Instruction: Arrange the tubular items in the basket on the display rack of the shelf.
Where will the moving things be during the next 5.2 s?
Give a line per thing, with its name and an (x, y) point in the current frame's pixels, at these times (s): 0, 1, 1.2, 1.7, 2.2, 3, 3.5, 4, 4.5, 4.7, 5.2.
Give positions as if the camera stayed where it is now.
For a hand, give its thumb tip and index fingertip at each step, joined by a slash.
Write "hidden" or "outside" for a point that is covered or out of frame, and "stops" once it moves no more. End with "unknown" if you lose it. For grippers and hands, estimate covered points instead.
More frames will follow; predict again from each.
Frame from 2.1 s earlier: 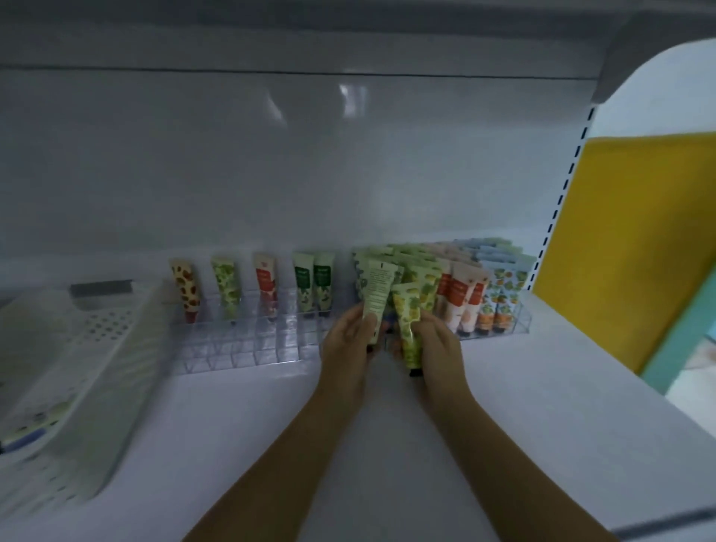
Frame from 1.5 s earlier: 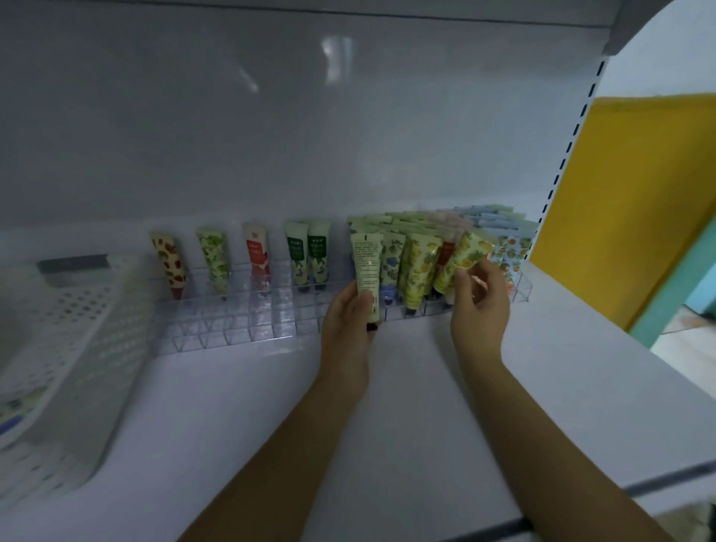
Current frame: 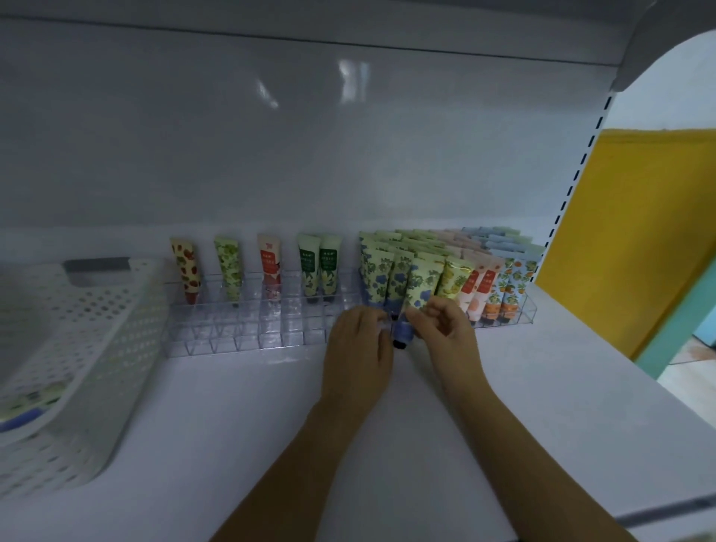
green tube with blue flowers: (417, 295) (384, 287) stops
green tube with blue flowers: (30, 403) (30, 403) (30, 403) (30, 403) (14, 382) (320, 224) (446, 271) (418, 280) (405, 290) (407, 291) (405, 280)
left hand: (383, 325)/(385, 321) (376, 330)/(364, 307) (353, 305)/(354, 306) (97, 282)/(107, 268) (38, 386)/(63, 351) (305, 278)/(311, 253) (379, 338)/(382, 332) (372, 359)/(376, 335) (376, 354)/(380, 327) (377, 355)/(384, 321) (377, 349)/(385, 306)
right hand: (407, 309)/(415, 304) (378, 303)/(394, 284) (391, 291)/(403, 275) (82, 310)/(79, 309) (51, 361)/(51, 360) (322, 244)/(313, 245) (434, 284)/(444, 279) (412, 294)/(426, 278) (404, 307)/(413, 287) (420, 296)/(425, 282) (402, 316)/(393, 293)

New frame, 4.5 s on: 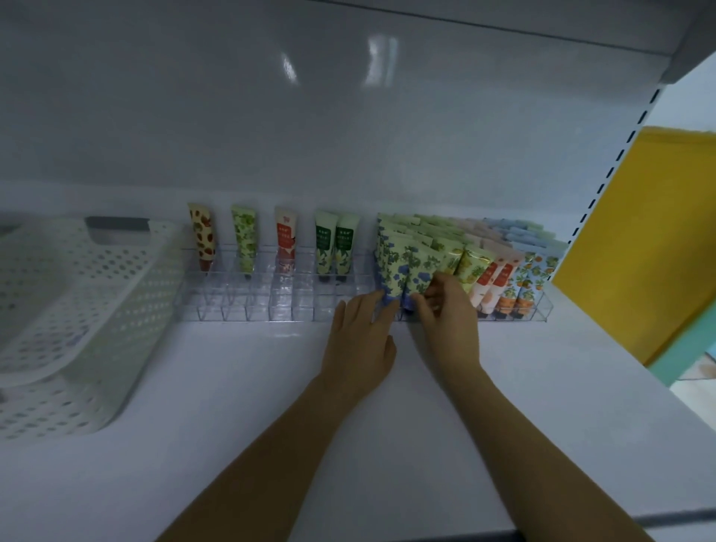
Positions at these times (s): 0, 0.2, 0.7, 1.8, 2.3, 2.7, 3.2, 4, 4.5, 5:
pale tube with dark green label: hidden hidden hidden hidden outside outside outside (390, 299) (491, 324) (582, 269)
pale tube with dark green label: hidden hidden hidden hidden outside outside outside (321, 254) (434, 279) (443, 288)
left hand: (385, 337)/(390, 311) (386, 337)/(395, 305) (386, 331)/(398, 290) outside outside outside outside (323, 261)/(333, 272) (439, 304)/(436, 292) (453, 315)/(441, 298)
right hand: (417, 292)/(428, 273) (435, 283)/(441, 269) (414, 301)/(407, 277) (42, 250)/(32, 231) outside outside outside (386, 242)/(347, 279) (508, 288)/(486, 284) (603, 262)/(603, 251)

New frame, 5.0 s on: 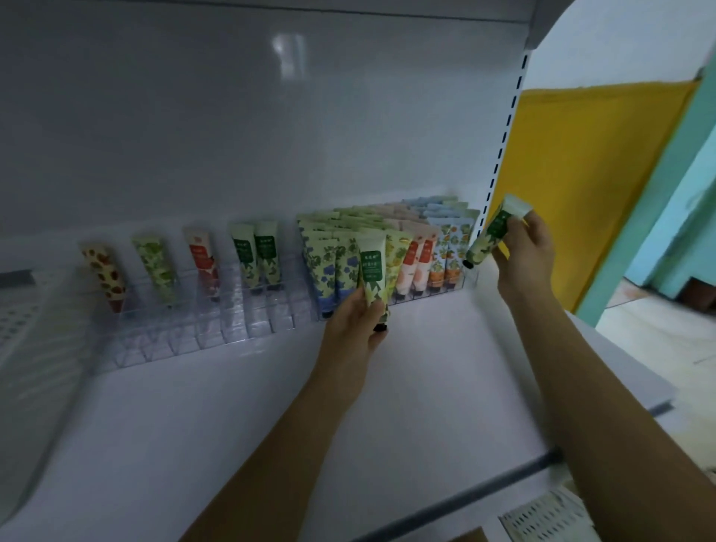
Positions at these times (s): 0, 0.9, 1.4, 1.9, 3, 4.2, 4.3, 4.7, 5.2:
pale tube with dark green label: (494, 231) (468, 243) stops
pale tube with dark green label: (373, 276) (386, 278) (292, 234) (293, 233) hidden hidden hidden hidden (268, 260)
pale tube with dark green label: hidden hidden hidden hidden hidden outside outside outside (216, 255)
pale tube with dark green label: hidden hidden hidden hidden hidden outside outside outside (100, 264)
left hand: (383, 301)/(373, 287) (388, 307)/(403, 291) (246, 335)/(246, 316) (234, 349)/(240, 312) outside outside outside outside (123, 282)/(141, 266)
right hand: (508, 222)/(508, 211) (397, 257)/(398, 241) (284, 218)/(295, 201) (291, 206)/(295, 199) outside outside outside outside (210, 213)/(225, 199)

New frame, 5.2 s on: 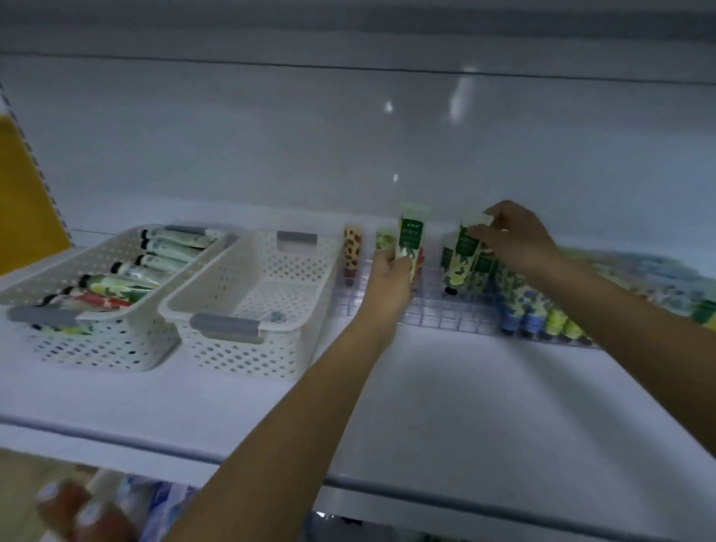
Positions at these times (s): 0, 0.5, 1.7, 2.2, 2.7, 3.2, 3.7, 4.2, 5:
pale tube with dark green label: (463, 255) (477, 252) (452, 271) stops
pale tube with dark green label: (409, 240) (422, 266) (486, 259) (479, 263) (471, 275) stops
pale tube with dark green label: hidden hidden hidden hidden hidden hidden (147, 293) (153, 299) (274, 188)
pale tube with dark green label: hidden hidden hidden hidden hidden hidden hidden (131, 279) (177, 195)
left hand: (405, 256)/(412, 249) (429, 274)/(428, 262) (454, 313)/(449, 296) (449, 321)/(453, 297) (452, 319)/(452, 305) (318, 194)/(322, 166) (117, 274)/(132, 261) (121, 286)/(136, 287) (187, 217)/(191, 217)
right hand: (465, 224)/(477, 216) (494, 227)/(497, 222) (501, 226)/(501, 225) (493, 235)/(494, 234) (489, 233)/(489, 227) (330, 210)/(319, 200) (153, 265)/(158, 255) (164, 279)/(170, 269) (288, 181)/(286, 189)

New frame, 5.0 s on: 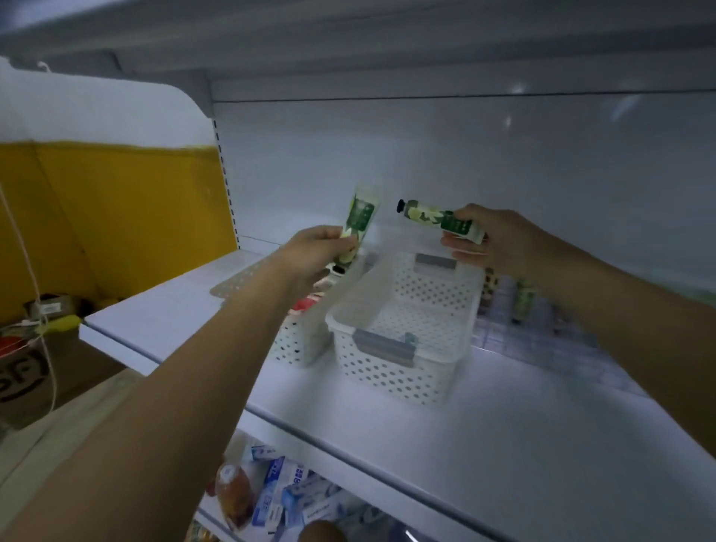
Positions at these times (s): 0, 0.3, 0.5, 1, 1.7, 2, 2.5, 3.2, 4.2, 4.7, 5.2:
pale tube with dark green label: (442, 220) (590, 265) (680, 300) (704, 321) (685, 333) stops
pale tube with dark green label: (357, 224) (525, 249) (613, 293) (632, 311) (635, 318) (635, 330) stops
pale tube with dark green label: hidden hidden hidden hidden hidden hidden hidden hidden (332, 272) (389, 223) (521, 292)
left hand: (358, 242)/(358, 241) (524, 263)/(516, 252) (611, 312)/(596, 296) (635, 325)/(626, 317) (631, 329)/(626, 323) (626, 342)/(622, 330) (588, 296)/(581, 275) (317, 264)/(324, 254) (320, 275)/(317, 248) (299, 257)/(308, 243) (424, 241)/(422, 225)
right hand: (449, 212)/(446, 219) (605, 242)/(603, 248) (686, 271)/(695, 284) outside (698, 298)/(696, 279) (667, 301)/(648, 285) (629, 280)/(628, 260) (374, 272)/(370, 256) (328, 273)/(339, 266) (421, 206)/(411, 214) (540, 235)/(518, 250)

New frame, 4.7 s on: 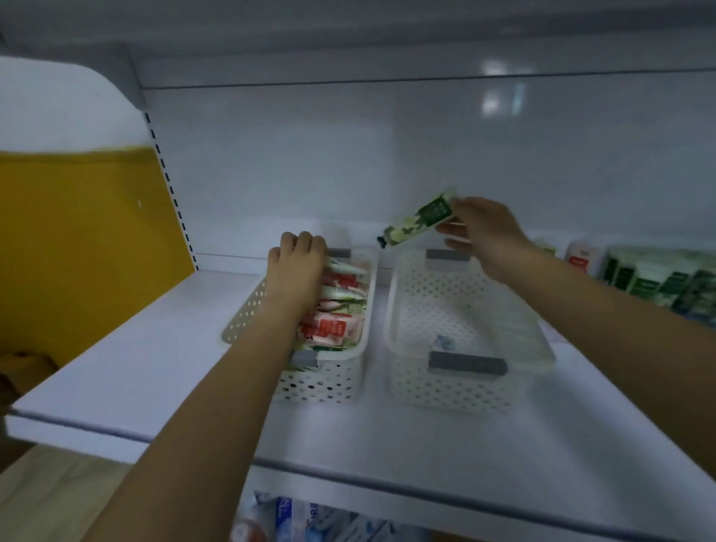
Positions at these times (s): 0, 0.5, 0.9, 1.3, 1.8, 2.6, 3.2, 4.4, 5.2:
pale tube with dark green label: (420, 220) (591, 279) (715, 341) outside outside (670, 297) hidden (669, 296) (669, 296)
pale tube with dark green label: hidden (468, 212) (635, 279) (659, 340) (644, 318) (633, 296) (665, 299) (644, 294) (644, 294)
left hand: (303, 271)/(309, 252) (477, 238)/(467, 219) (654, 295)/(663, 292) (671, 361)/(664, 343) (661, 333)/(649, 316) (654, 313)/(652, 297) (675, 324)/(660, 296) (667, 348)/(653, 306) (664, 359)/(654, 315)
right hand: (450, 198)/(439, 208) (594, 217)/(572, 235) (713, 288)/(697, 305) outside (709, 375)/(715, 356) (661, 306)/(669, 290) (671, 306)/(687, 286) (711, 297)/outside (697, 309)/(693, 283)

